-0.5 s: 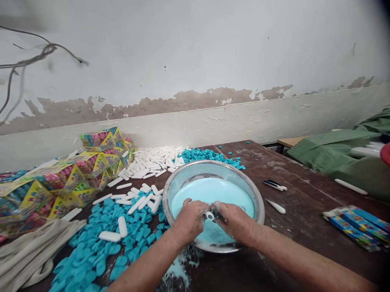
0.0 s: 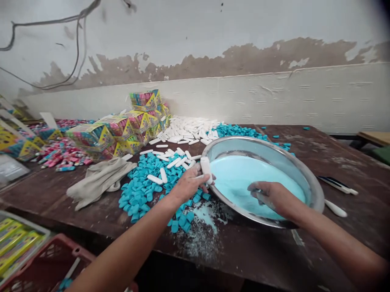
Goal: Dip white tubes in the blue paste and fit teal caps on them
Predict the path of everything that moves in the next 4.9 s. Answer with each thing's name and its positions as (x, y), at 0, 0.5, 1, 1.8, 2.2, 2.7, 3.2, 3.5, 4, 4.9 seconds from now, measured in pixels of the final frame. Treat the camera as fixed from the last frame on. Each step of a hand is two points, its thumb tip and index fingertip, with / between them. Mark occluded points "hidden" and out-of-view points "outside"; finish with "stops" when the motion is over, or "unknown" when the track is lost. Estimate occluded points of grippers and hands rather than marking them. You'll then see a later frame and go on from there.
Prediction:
white tube: (206, 170) (167, 218) (168, 224) (183, 230) (188, 236) (192, 237) (181, 234) (159, 222) (153, 225) (152, 227)
teal cap: hidden hidden hidden (194, 222) (197, 234) (199, 235) (190, 228) (165, 213) (159, 215) (157, 219)
left hand: (213, 176)/(214, 174) (170, 221)/(174, 220) (170, 229)/(175, 228) (185, 237)/(179, 242) (194, 243)/(187, 239) (188, 243)/(190, 239) (182, 235)/(181, 235) (167, 219)/(162, 225) (162, 221)/(160, 227) (161, 221)/(160, 228)
right hand: (255, 194)/(248, 193) (201, 207)/(194, 206) (195, 200)/(191, 199) (193, 225)/(199, 230) (197, 239)/(201, 244) (205, 239)/(205, 241) (190, 231)/(192, 237) (193, 191)/(192, 197) (188, 185)/(184, 187) (179, 193)/(178, 192)

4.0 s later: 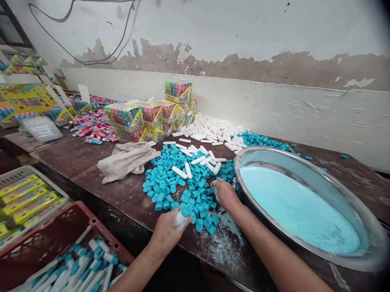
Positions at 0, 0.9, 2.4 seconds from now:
left hand: (190, 217)/(185, 223) (190, 218)/(186, 224) (92, 256)/(94, 242)
right hand: (214, 187)/(209, 188) (204, 193)/(202, 191) (234, 241)/(228, 234)

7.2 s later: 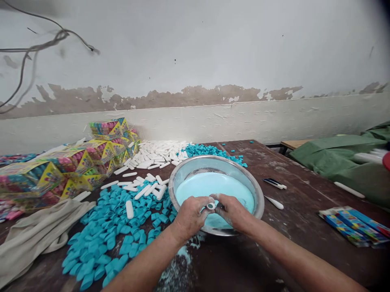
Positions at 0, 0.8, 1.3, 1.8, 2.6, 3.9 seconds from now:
white tube: (210, 206) (123, 273) (128, 273) (141, 283) (161, 280) (138, 282)
teal cap: hidden hidden (162, 245) (152, 264) (166, 273) (146, 266)
left hand: (211, 208)/(217, 209) (126, 267)/(134, 269) (132, 269)/(138, 273) (148, 280)/(147, 290) (159, 286)/(162, 280) (152, 273)/(151, 280)
right hand: (215, 209)/(211, 203) (161, 233)/(159, 235) (166, 245)/(159, 245) (155, 260)/(160, 260) (169, 275)/(167, 270) (157, 264)/(155, 259)

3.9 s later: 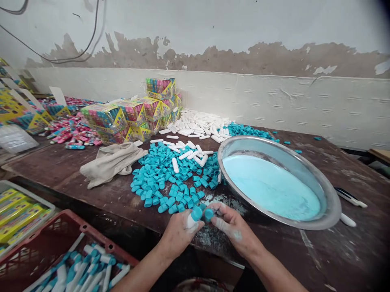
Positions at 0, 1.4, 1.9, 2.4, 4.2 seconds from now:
white tube: (191, 221) (172, 251) hidden hidden hidden
white tube: (175, 165) (175, 165) (175, 165) (176, 163) (243, 185)
teal cap: (197, 213) (184, 246) hidden hidden hidden
left hand: (203, 220)/(200, 225) (175, 258)/(172, 255) (144, 195)/(145, 189) (180, 166)/(176, 164) unknown
right hand: (211, 217)/(207, 212) (196, 244)/(196, 240) (220, 229)/(217, 224) unknown

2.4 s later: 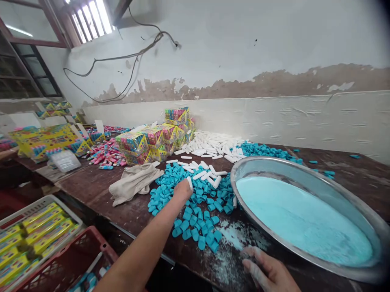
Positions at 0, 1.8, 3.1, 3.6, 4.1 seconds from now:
white tube: (190, 184) (261, 211) (266, 218) (289, 215) (288, 211)

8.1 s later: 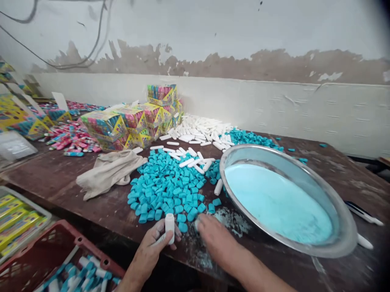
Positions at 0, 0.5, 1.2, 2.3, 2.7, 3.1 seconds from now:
white tube: (169, 229) (189, 241) (157, 237) (187, 250) (199, 239) (201, 235)
teal cap: hidden (214, 235) hidden (198, 240) (209, 236) (209, 232)
left hand: (175, 228)/(180, 232) (192, 244)/(193, 251) (162, 239)/(168, 241) (192, 259)/(185, 266) (196, 242)/(196, 242) (196, 235)/(197, 232)
right hand: (205, 232)/(197, 229) (215, 237)/(214, 237) (182, 225)/(184, 224) (200, 242)/(203, 248) (209, 238)/(212, 237) (212, 231)/(212, 230)

